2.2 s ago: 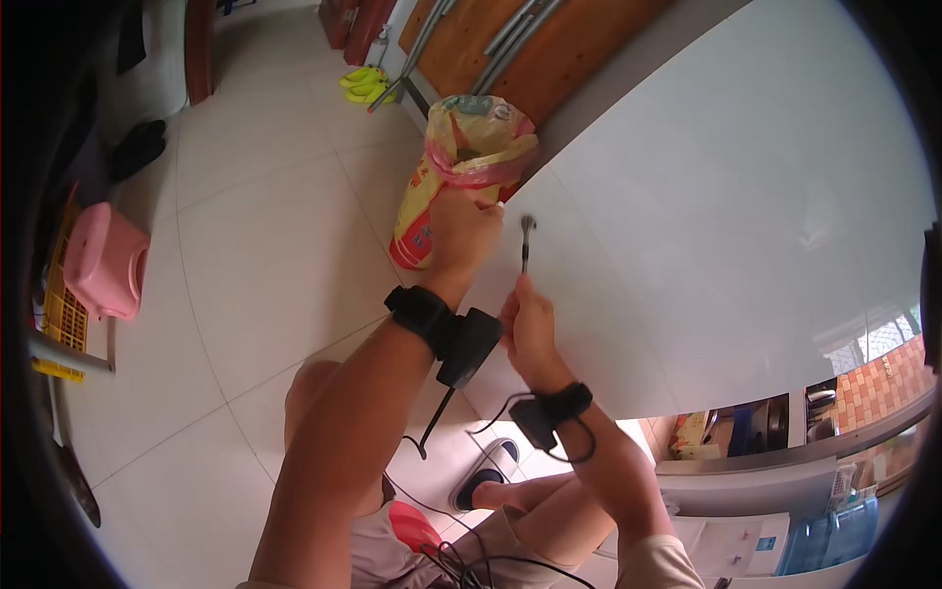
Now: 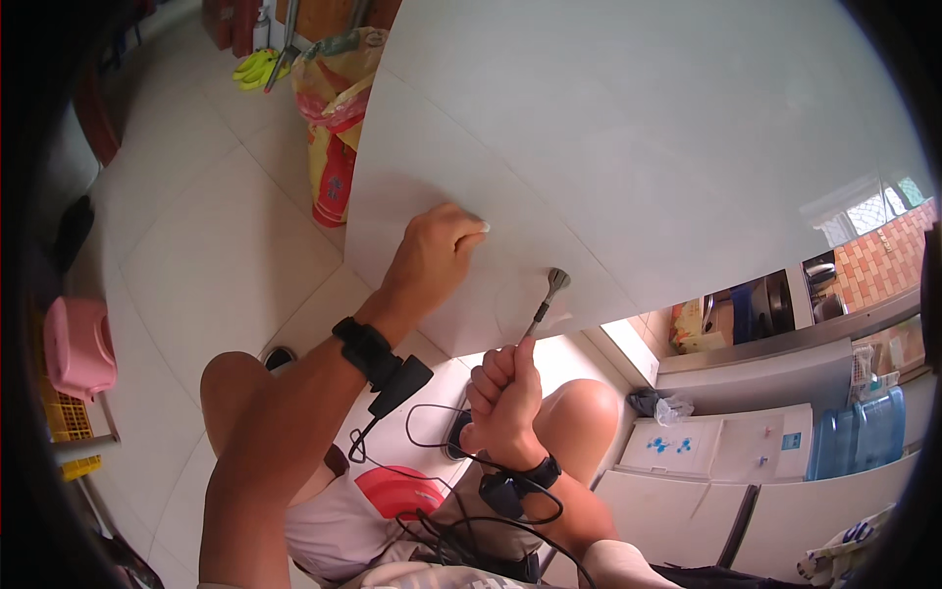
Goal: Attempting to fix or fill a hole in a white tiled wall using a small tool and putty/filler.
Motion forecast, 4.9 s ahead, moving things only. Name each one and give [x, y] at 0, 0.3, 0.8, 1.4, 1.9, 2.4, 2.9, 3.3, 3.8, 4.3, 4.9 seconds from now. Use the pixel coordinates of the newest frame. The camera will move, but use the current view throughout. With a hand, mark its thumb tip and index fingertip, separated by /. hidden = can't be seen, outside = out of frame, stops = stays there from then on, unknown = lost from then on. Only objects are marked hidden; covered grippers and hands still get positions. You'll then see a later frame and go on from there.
small metal hammer tool with black collar: [542, 311] [562, 323] [604, 327] [569, 337] [609, 357] [573, 333] [599, 302] [555, 301] [576, 408] [542, 509] [559, 327]
small white chalk-like piece: [484, 227] [525, 253] [548, 258] [549, 263] [610, 296] [513, 255] [499, 228] [508, 239] [494, 227] [509, 240] [478, 206]
left hand: [474, 229]/[479, 221] [517, 256]/[521, 248] [539, 266]/[546, 257] [539, 269]/[553, 261] [592, 292]/[612, 294] [509, 265]/[517, 258] [489, 235]/[500, 226] [498, 244]/[510, 239] [483, 234]/[496, 226] [499, 245]/[511, 239] [470, 212]/[479, 205]
right hand: [535, 328]/[516, 374] [551, 343]/[523, 387] [590, 346]/[553, 390] [559, 358]/[529, 404] [596, 377]/[565, 416] [571, 357]/[540, 403] [596, 324]/[542, 369] [557, 322]/[514, 364] [637, 530]/[586, 516] outside/[616, 556] [557, 359]/[552, 401]

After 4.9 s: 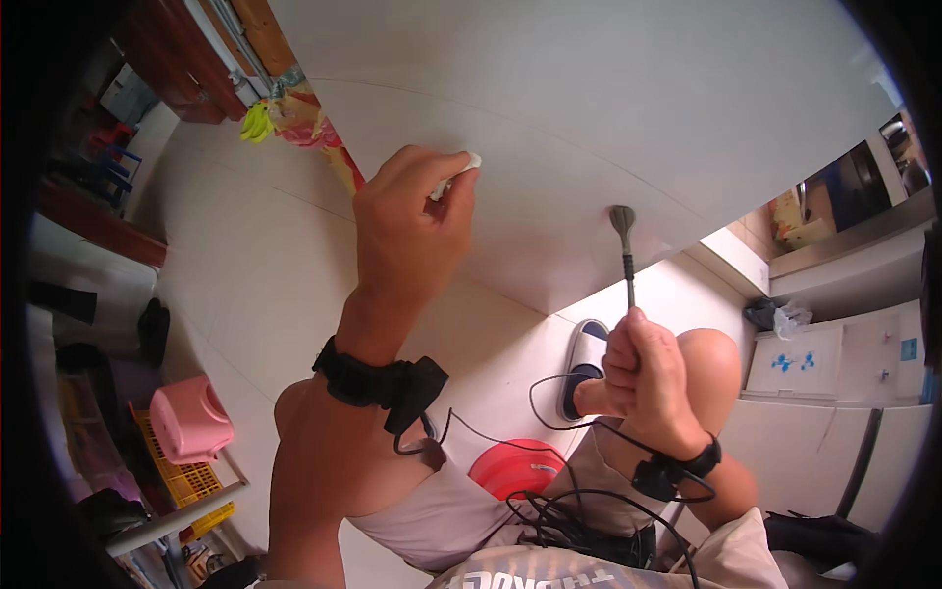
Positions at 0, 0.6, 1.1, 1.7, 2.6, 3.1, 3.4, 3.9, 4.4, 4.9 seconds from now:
small metal hammer tool with black collar: [629, 265] [541, 169] [500, 171] [513, 216] [413, 132] [372, 140] [427, 190] [534, 242] [639, 295] [815, 255]
small white chalk-like piece: [473, 161] [471, 128] [462, 153] [388, 115] [376, 178] [355, 171] [340, 174] [369, 180] [371, 205] [341, 240]
left hand: [468, 171]/[471, 160] [468, 141]/[464, 124] [456, 162]/[459, 151] [394, 125]/[390, 122] [367, 185]/[366, 186] [351, 177]/[347, 176] [337, 180]/[331, 178] [370, 184]/[363, 181] [365, 207]/[362, 207] [342, 247]/[340, 237]
right hand: [634, 306]/[638, 357] [555, 223]/[563, 287] [513, 208]/[523, 264] [519, 249]/[521, 298] [440, 169]/[432, 176] [390, 174]/[393, 184] [440, 228]/[439, 235] [542, 273]/[532, 278] [635, 337]/[617, 344] [821, 312]/[808, 299]

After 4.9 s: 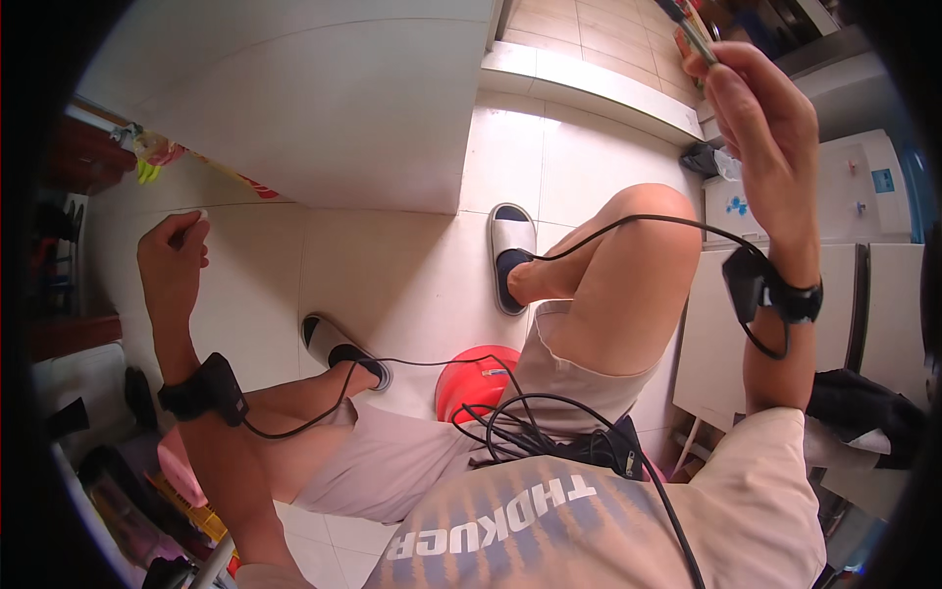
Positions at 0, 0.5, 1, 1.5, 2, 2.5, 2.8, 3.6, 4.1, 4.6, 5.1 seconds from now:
small metal hammer tool with black collar: [674, 10] [857, 194] [638, 330] [802, 218] [815, 124] [831, 178] [773, 255] [608, 202] [519, 155] [442, 99] [440, 77]
small white chalk-like piece: [203, 215] [207, 194] [182, 217] [147, 248] [241, 238] [237, 240] [238, 235] [256, 253] [235, 237] [373, 11] [305, 78]
left hand: [204, 220]/[203, 214] [206, 200]/[208, 194] [182, 226]/[182, 216] [149, 263]/[146, 248] [237, 246]/[236, 233] [237, 252]/[237, 237] [237, 245]/[236, 231] [264, 263]/[257, 251] [239, 250]/[231, 233] [368, 35]/[365, 7] [309, 95]/[306, 85]
right hand: [718, 75]/[695, 70] [862, 244]/[844, 232] [638, 377]/[652, 364] [782, 236]/[778, 246] [808, 110]/[801, 119] [766, 187]/[771, 229] [701, 282]/[720, 319] [558, 248]/[568, 266] [538, 179]/[547, 207] [455, 126]/[457, 153] [448, 110]/[445, 141]

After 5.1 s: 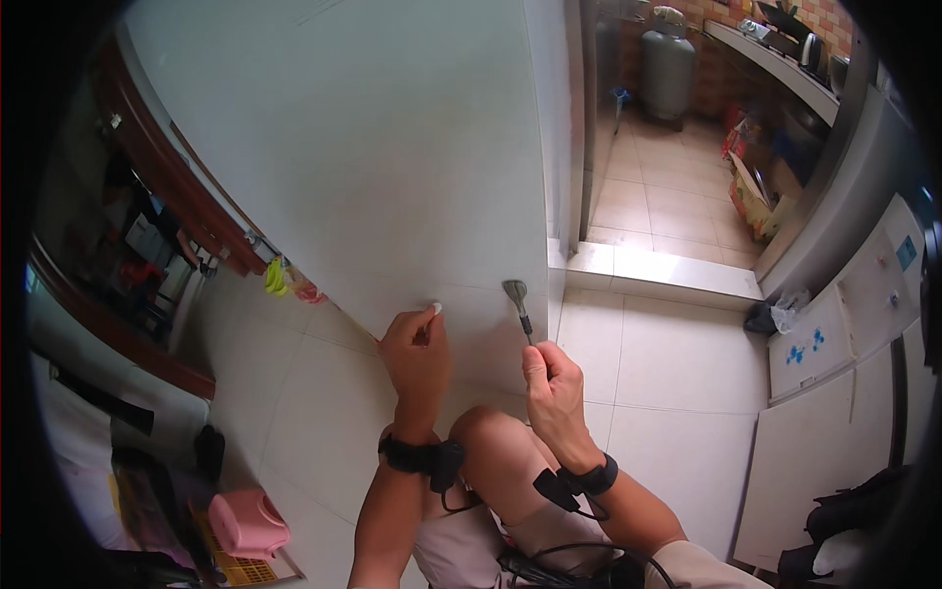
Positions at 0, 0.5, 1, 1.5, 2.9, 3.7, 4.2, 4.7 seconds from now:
small metal hammer tool with black collar: [525, 324] [501, 322] [533, 353] [530, 369] [517, 276] [473, 273] [461, 288] [470, 310]
small white chalk-like piece: [436, 306] [406, 173] [356, 89] [368, 12] [276, 97] [367, 218] [421, 285] [415, 293]
left hand: [438, 319]/[437, 312] [408, 193]/[405, 181] [340, 111]/[342, 102] [354, 35]/[355, 29] [275, 106]/[271, 103] [365, 230]/[363, 223] [423, 291]/[420, 287] [416, 299]/[415, 296]
right hand: [530, 350]/[528, 368] [499, 350]/[494, 378] [531, 379]/[518, 408] [530, 393]/[515, 420] [529, 343]/[530, 288] [489, 328]/[483, 282] [475, 332]/[471, 291] [487, 352]/[481, 315]

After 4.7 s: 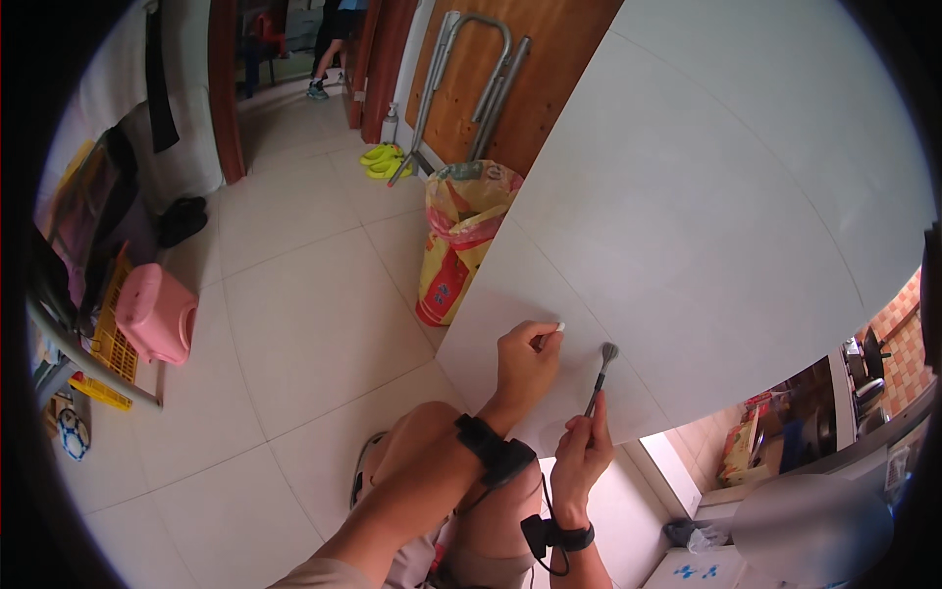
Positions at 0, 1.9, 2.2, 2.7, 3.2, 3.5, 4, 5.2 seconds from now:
small metal hammer tool with black collar: [599, 381] [632, 322] [640, 369] [660, 384] [669, 399] [637, 437] [586, 443] [642, 403]
small white chalk-like piece: [561, 327] [536, 325] [544, 330] [571, 343] [575, 352] [574, 352] [570, 354] [384, 341]
left hand: [559, 332]/[557, 328] [534, 331]/[533, 327] [545, 338]/[543, 334] [571, 351]/[570, 346] [574, 362]/[573, 356] [571, 359]/[569, 353] [570, 364]/[568, 357] [385, 348]/[384, 344]
right hand: [585, 420]/[600, 391] [617, 374]/[626, 346] [620, 411]/[634, 386] [637, 425]/[656, 401] [637, 438]/[658, 417] [612, 468]/[632, 450] [568, 481]/[580, 458] [612, 449]/[639, 425]

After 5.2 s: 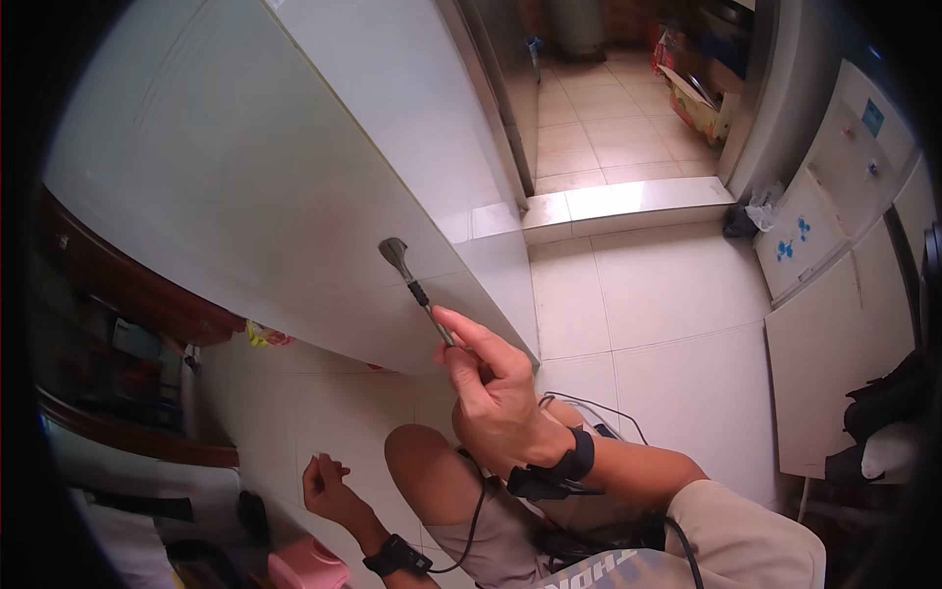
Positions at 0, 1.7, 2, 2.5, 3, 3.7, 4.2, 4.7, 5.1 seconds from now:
small metal hammer tool with black collar: [418, 293] [466, 283] [403, 273] [411, 292] [442, 283] [440, 279] [460, 309] [472, 344] [475, 342]
small white chalk-like piece: [316, 455] [358, 500] [359, 516] [338, 498] [381, 295] [370, 313] [364, 324] [395, 323] [417, 319]
left hand: [321, 458]/[321, 455] [357, 504]/[350, 492] [358, 521]/[351, 507] [339, 504]/[336, 487] [390, 306]/[374, 296] [420, 341]/[419, 340] [368, 330]/[364, 325] [403, 334]/[395, 327] [426, 333]/[422, 329]
right hand: [458, 351]/[442, 310] [488, 329]/[483, 289] [437, 326]/[430, 286] [461, 322]/[440, 296] [481, 329]/[461, 296] [449, 298]/[478, 339] [466, 326]/[492, 366] [480, 358]/[501, 391] [484, 357]/[499, 384]

